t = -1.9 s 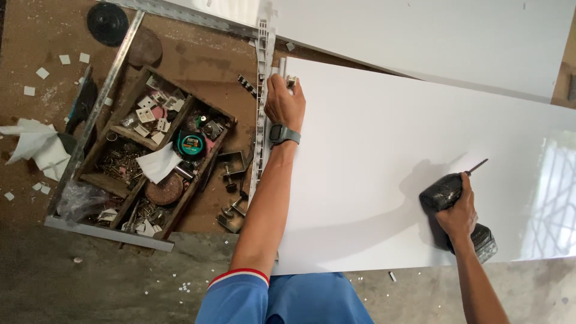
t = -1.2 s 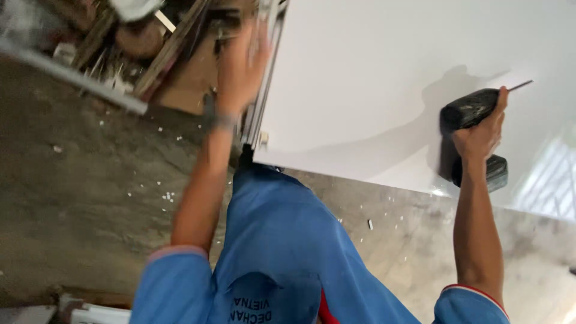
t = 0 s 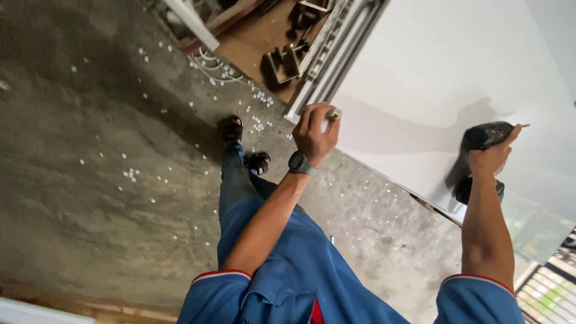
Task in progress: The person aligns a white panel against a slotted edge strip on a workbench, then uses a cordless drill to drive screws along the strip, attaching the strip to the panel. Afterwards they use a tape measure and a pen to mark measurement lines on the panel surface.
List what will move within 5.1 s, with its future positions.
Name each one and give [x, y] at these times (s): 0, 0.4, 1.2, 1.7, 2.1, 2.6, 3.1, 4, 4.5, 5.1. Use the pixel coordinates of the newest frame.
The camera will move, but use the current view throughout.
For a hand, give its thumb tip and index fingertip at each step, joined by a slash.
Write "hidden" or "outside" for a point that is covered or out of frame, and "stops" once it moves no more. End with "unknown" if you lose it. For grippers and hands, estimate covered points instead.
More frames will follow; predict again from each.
black cordless drill: [484, 153] [479, 139] [480, 143] [470, 145] [472, 140] [472, 138] [466, 143] [488, 128] [471, 113] [512, 14]
small white plastic bracket: [334, 114] [336, 96] [353, 68] [353, 68] [353, 68] [353, 68] [353, 68] [353, 68] [353, 68] hidden
small metal screw: hidden hidden hidden hidden hidden hidden outside [434, 24] [432, 24] outside
left hand: [336, 112]/[330, 106] [328, 96]/[321, 87] outside outside outside outside outside [438, 7]/[430, 24] [443, 9]/[430, 24] outside
right hand: [476, 152]/[523, 127] [467, 135]/[515, 112] [464, 135]/[509, 117] [456, 137]/[504, 116] [456, 135]/[502, 109] [455, 129]/[506, 110] [448, 136]/[498, 115] [464, 139]/[498, 82] [457, 123]/[470, 79] [494, 16]/outside

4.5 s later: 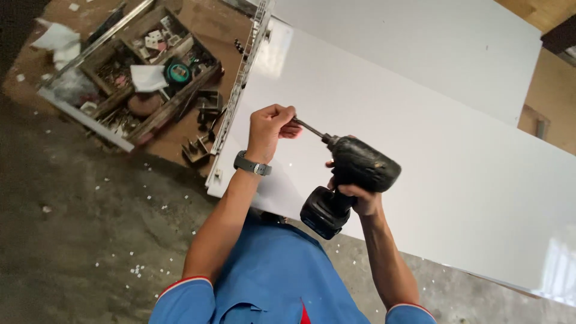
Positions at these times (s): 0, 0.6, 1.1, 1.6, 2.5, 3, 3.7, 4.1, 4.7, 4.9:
black cordless drill: [353, 177] [344, 99] [320, 27] [319, 11] [332, 27] [330, 27] [324, 15] [333, 19] [326, 23] [326, 25]
small white plastic bracket: [268, 35] [271, 49] [270, 38] [276, 37] [279, 42] [280, 44] [279, 29] [288, 53] [286, 68] [286, 67]
small metal screw: [292, 119] [290, 48] [272, 12] [273, 3] [283, 8] [282, 12] [279, 11] [283, 22] hidden hidden
left hand: [292, 109]/[293, 118] [285, 57]/[270, 54] [282, 51]/[271, 49] [281, 58]/[264, 44] [285, 58]/[277, 52] [285, 59]/[277, 52] [287, 33]/[266, 38] [292, 52]/[289, 59] [291, 68]/[288, 66] [293, 66]/[288, 64]
right hand: [342, 189]/[343, 150] [330, 104]/[333, 83] [305, 31]/[306, 20] [303, 17]/[306, 15] [319, 35]/[321, 17] [318, 30]/[320, 22] [312, 21]/[315, 23] [319, 29]/[320, 28] [315, 32]/[318, 26] [316, 35]/[315, 26]

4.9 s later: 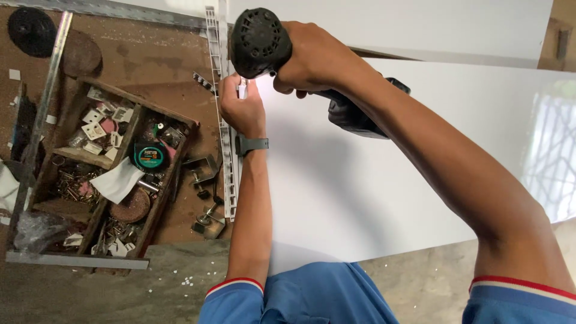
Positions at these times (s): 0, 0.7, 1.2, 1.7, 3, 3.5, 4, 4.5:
black cordless drill: [292, 61] [289, 63] [288, 40] [312, 12] [321, 51] [325, 269] [331, 304] [322, 288]
small white plastic bracket: [242, 86] [240, 87] [234, 66] [246, 28] [221, 33] [221, 33] hidden hidden
small metal screw: hidden hidden hidden hidden hidden [154, 209] [223, 279] [244, 254]
left hand: [249, 78]/[242, 78] [249, 74]/[243, 79] [242, 59]/[233, 56] [240, 54]/[231, 38] [39, 143]/[38, 147] [123, 210]/[130, 205] [209, 284]/[225, 277] [236, 253]/[245, 249]
right hand: [284, 86]/[275, 59] [285, 83]/[271, 54] [287, 61]/[270, 38] [293, 41]/[273, 12] [307, 79]/[275, 25] [313, 287]/[304, 219] outside/[312, 271] [310, 300]/[309, 262]

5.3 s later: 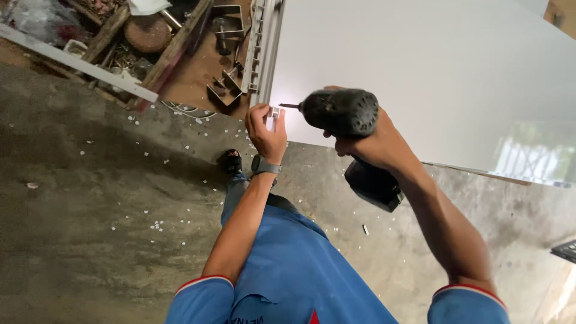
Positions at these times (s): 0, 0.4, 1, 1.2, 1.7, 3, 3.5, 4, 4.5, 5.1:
black cordless drill: [351, 133] [338, 114] [332, 114] [326, 113] [327, 110] [322, 111] [328, 106] [336, 106] [346, 99] [400, 42]
small white plastic bracket: [275, 112] [274, 111] [273, 111] [269, 117] hidden hidden [275, 117] [282, 116] [290, 119] [269, 106]
left hand: [283, 110]/[270, 107] [280, 110]/[269, 111] [276, 109]/[269, 110] [273, 108]/[270, 108] [275, 108]/[269, 109] [274, 106]/[271, 102] [276, 103]/[273, 100] [282, 102]/[274, 97] [287, 103]/[279, 101] [270, 125]/[267, 123]
right hand: [341, 148]/[324, 94] [332, 128]/[308, 82] [325, 129]/[301, 84] [321, 129]/[296, 82] [319, 129]/[293, 87] [316, 130]/[287, 92] [316, 123]/[303, 96] [324, 123]/[310, 98] [331, 116]/[320, 98] [382, 45]/outside

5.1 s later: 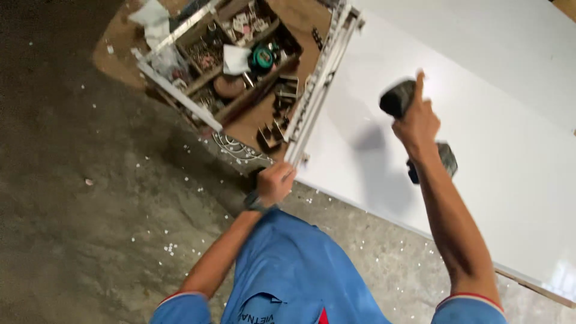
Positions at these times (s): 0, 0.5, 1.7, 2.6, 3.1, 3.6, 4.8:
black cordless drill: [412, 121] [422, 133] [413, 109] [408, 133] stops
green tape measure: [262, 58] [262, 58] [262, 58] [262, 58] [262, 58] [220, 61] [401, 241]
blue pen: hidden hidden hidden hidden [371, 203] [370, 220] [384, 244]
left hand: [291, 167]/[289, 165] [186, 35]/[188, 29] [229, 56]/[231, 51] [282, 109]/[282, 114] [226, 64]/[225, 41] [207, 65]/[198, 47] [263, 161]/[263, 164]
right hand: [398, 121]/[424, 71] [412, 136]/[448, 98] [402, 123]/[442, 83] [316, 122]/[321, 85] [363, 197]/[365, 189] [362, 213]/[360, 207] [392, 251]/[390, 221]

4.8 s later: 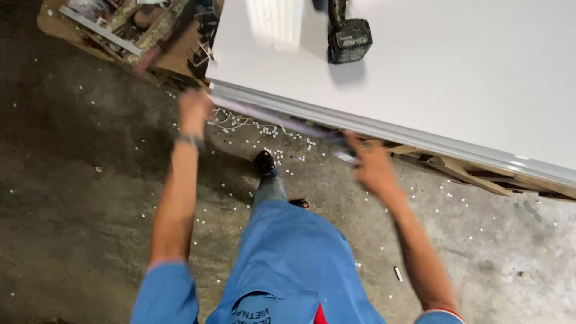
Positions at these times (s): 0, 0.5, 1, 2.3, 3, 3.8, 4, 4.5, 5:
green tape measure: [353, 144] [399, 128] [434, 123] [525, 142] [543, 149] [538, 159] stops
blue pen: [346, 157] [383, 137] [427, 116] [517, 129] [537, 139] [542, 146] [538, 132] [485, 134] [484, 134]
left hand: [213, 99]/[216, 102] [165, 44]/[171, 42] unknown
right hand: [357, 166]/[346, 130] [393, 143]/[391, 117] [429, 129]/[425, 115] [523, 144]/[514, 141] [544, 152]/[534, 141] [537, 152]/[545, 129] [556, 128]/[519, 125] [466, 133]/[467, 132] [465, 129]/[466, 131]

